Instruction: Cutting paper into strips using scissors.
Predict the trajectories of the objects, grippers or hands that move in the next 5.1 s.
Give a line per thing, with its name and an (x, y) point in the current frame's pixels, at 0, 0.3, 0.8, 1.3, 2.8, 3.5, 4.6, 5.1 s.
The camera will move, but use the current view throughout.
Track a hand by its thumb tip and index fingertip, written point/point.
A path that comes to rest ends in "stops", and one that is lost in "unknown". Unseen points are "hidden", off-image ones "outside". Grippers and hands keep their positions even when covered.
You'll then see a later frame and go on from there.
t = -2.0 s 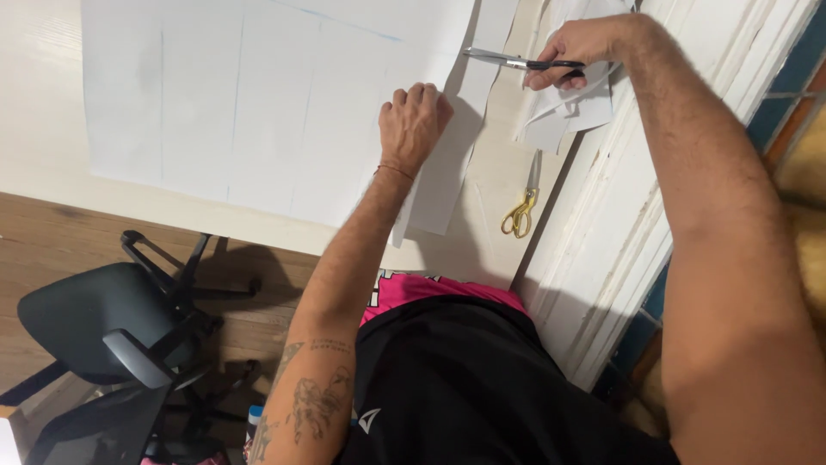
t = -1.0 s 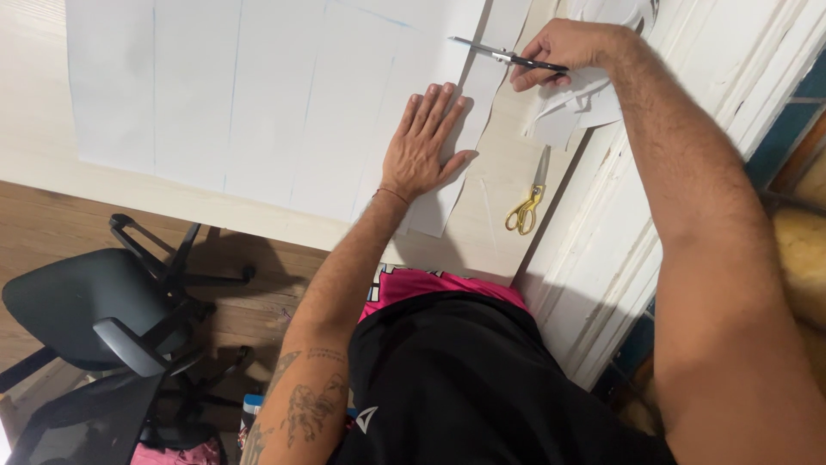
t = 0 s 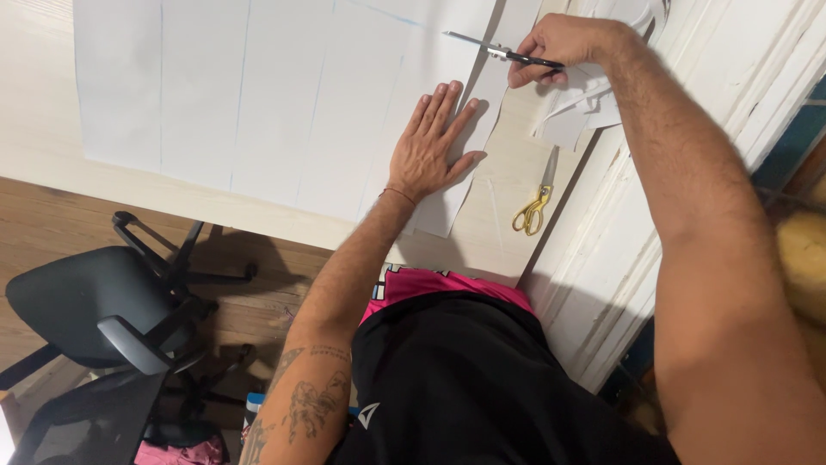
black-handled scissors: (505, 53) (498, 51) (478, 43) (457, 32) (371, 1) outside outside outside
white paper sheet with blue lines: (265, 103) (266, 99) (267, 95) (263, 94) (265, 97) (262, 89) (248, 89) (257, 85)
left hand: (483, 152)/(475, 100) (483, 153)/(476, 101) (484, 154)/(476, 100) (485, 151)/(474, 97) (450, 163)/(406, 83) (418, 162)/(416, 105) (413, 163)/(418, 108) (411, 165)/(415, 109)
right hand: (509, 88)/(515, 86) (500, 86)/(504, 83) (477, 79)/(485, 76) (454, 68)/(479, 64) (373, 39)/(400, 37) (318, 21)/(343, 9) outside outside

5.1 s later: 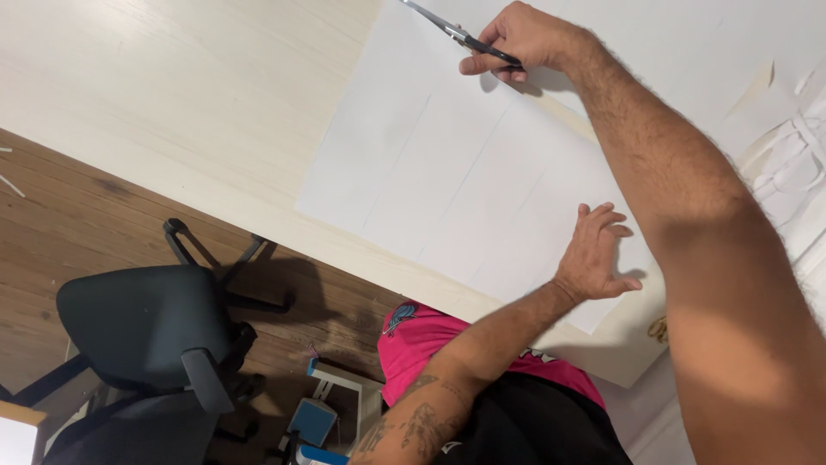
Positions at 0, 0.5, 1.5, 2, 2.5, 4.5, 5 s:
black-handled scissors: (465, 39) (545, 2) (531, 257) (438, 213) (252, 262) (207, 228) (203, 217)
white paper sheet with blue lines: (465, 174) (474, 178) (357, 157) (302, 126) (342, 121) hidden hidden
left hand: (638, 289)/(625, 232) (629, 282)/(622, 253) (367, 187)/(304, 156) (167, 139)/(152, 93) (188, 139)/(180, 52) unknown
right hand: (459, 75)/(488, 76) (493, 3)/(551, 24) (499, 290)/(512, 269) (393, 222)/(419, 225) (221, 273)/(239, 298) (174, 235)/(189, 257) (170, 226)/(185, 252)

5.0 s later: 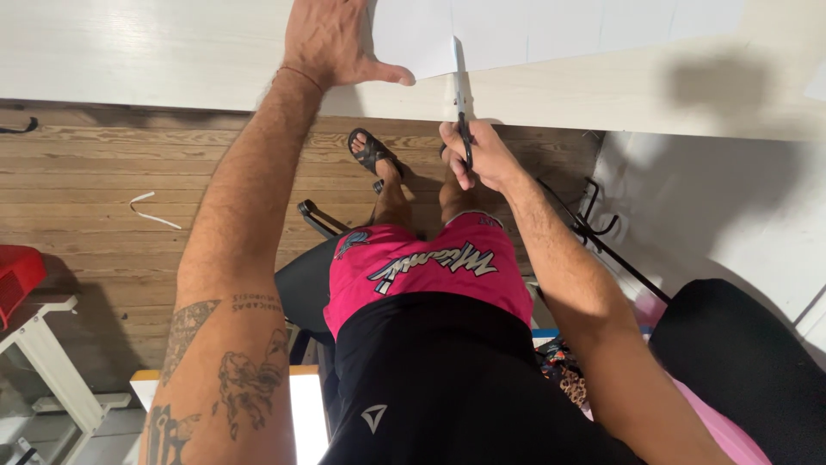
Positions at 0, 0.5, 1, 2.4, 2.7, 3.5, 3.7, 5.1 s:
black-handled scissors: (461, 106) (460, 92) (461, 82) (456, 30) (455, 12) outside outside outside
white paper sheet with blue lines: hidden (547, 23) (547, 22) outside outside outside outside outside
right hand: (437, 126)/(449, 152) (435, 112)/(449, 136) (436, 102)/(452, 127) (426, 40)/(442, 70) (425, 22)/(437, 46) outside outside outside

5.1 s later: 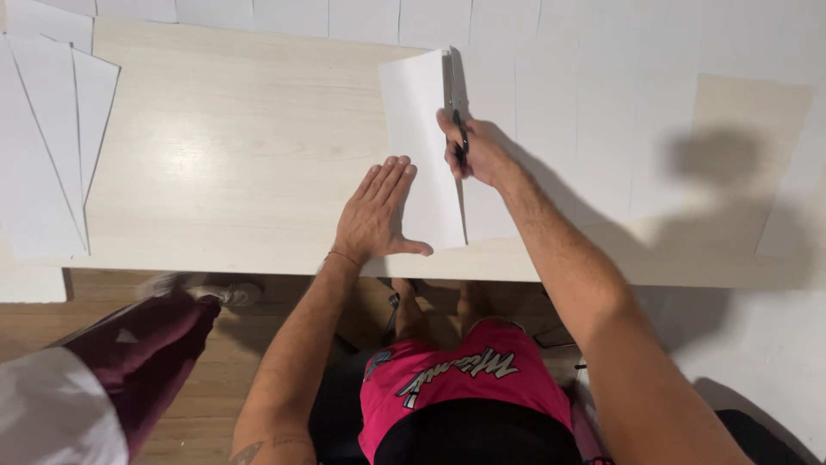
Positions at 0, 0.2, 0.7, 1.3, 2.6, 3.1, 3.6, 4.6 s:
black-handled scissors: (454, 114) (476, 169) (573, 233) (500, 304) (495, 275) (504, 268) (502, 263) (506, 249)
white paper sheet with blue lines: (574, 139) (574, 139) (578, 160) (544, 201) (550, 195) (555, 188) stops
white paper strip: (423, 149) (367, 157) (309, 167) stops
left hand: (436, 257)/(414, 167) (397, 257)/(359, 170) (485, 238)/(466, 169) (450, 257)/(445, 175) (460, 249)/(456, 169) (465, 240)/(460, 161) stops
right hand: (433, 107)/(448, 152) (454, 186)/(463, 202) (541, 244)/(539, 230) (485, 319)/(494, 340) (476, 287)/(483, 305) (481, 280)/(498, 316) (483, 273)/(494, 306) (486, 256)/(498, 298)

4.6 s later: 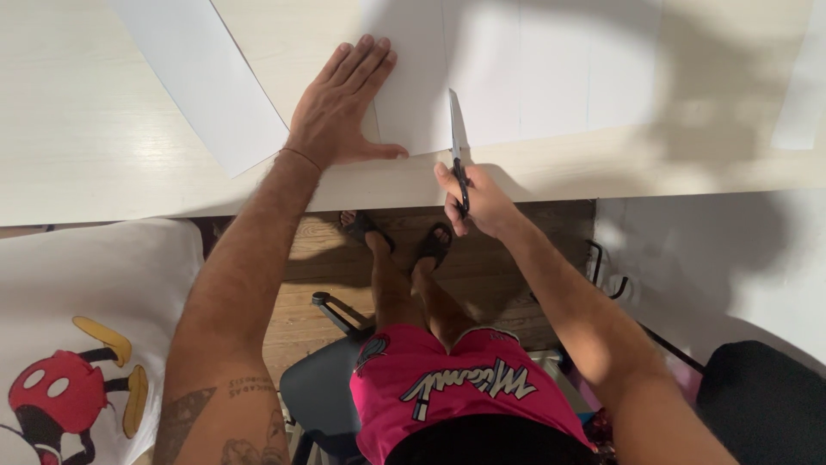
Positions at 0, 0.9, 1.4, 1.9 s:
black-handled scissors: (458, 156) (457, 139) (457, 125) (456, 106)
right hand: (433, 167)/(456, 220) (430, 146)/(450, 186) (431, 129)/(451, 158) (429, 106)/(450, 138)

